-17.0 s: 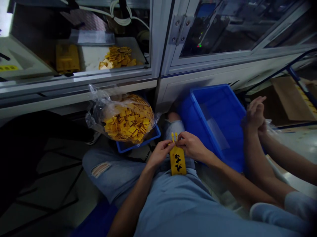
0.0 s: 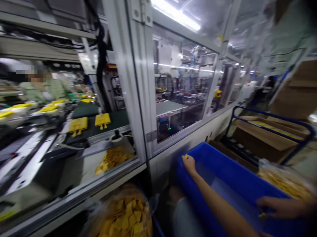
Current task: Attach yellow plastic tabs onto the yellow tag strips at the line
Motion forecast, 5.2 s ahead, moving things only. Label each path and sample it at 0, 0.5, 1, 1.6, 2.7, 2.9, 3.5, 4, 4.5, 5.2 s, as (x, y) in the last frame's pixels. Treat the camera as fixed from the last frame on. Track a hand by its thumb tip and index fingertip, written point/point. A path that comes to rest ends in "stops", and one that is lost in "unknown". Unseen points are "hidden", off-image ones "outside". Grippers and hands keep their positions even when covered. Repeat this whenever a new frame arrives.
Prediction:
yellow tag with black characters: (103, 120) (103, 120) (96, 120) (100, 131) outside outside outside outside outside (150, 226)
small yellow plastic tab: (186, 157) (186, 161) (179, 161) (181, 158) outside outside outside outside hidden hidden
right hand: (183, 155)/(185, 161) (182, 158)/(185, 167) (178, 159)/(178, 164) (180, 156)/(178, 159) outside outside outside outside outside (176, 164)/(176, 165)

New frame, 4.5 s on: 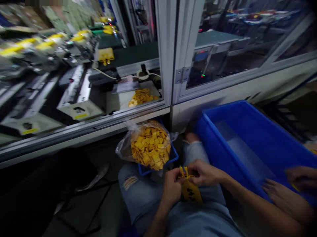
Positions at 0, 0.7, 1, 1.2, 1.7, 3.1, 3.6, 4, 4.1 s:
yellow tag with black characters: (190, 190) (167, 137) (122, 99) (112, 100) (109, 104) (108, 101) stops
yellow tag with black characters: (105, 55) (105, 55) (105, 55) (105, 55) (105, 55) (111, 63) (150, 177) (179, 178) (180, 177)
left hand: (186, 178)/(188, 176) (164, 143)/(157, 137) (119, 107)/(121, 104) (111, 109)/(115, 105) (103, 110)/(110, 110) (112, 67)/(106, 60) (138, 174)/(133, 169) (176, 168)/(173, 165) (177, 166)/(175, 164)
right hand: (191, 180)/(193, 179) (196, 111)/(195, 112) (193, 115)/(193, 117) (192, 115)/(193, 118) (192, 116)/(193, 118) (193, 113)/(192, 114) (152, 144)/(152, 144) (149, 141)/(152, 141) (151, 140)/(153, 139)

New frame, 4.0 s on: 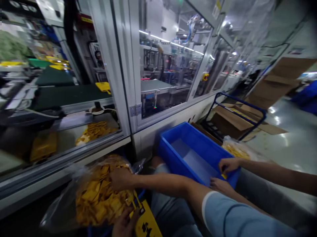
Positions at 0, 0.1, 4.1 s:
yellow tag with black characters: (147, 223) (148, 221) (41, 152)
left hand: (141, 210)/(139, 208) (142, 206)/(141, 205) (66, 111)/(65, 111)
right hand: (109, 186)/(113, 184) (112, 183)/(114, 182) (163, 142)/(162, 143)

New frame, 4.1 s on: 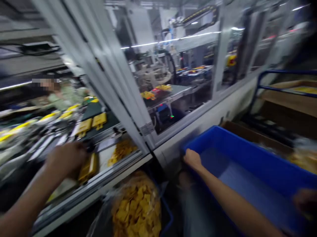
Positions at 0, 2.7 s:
yellow tag with black characters: (99, 120) outside
left hand: (91, 143)/(91, 143) outside

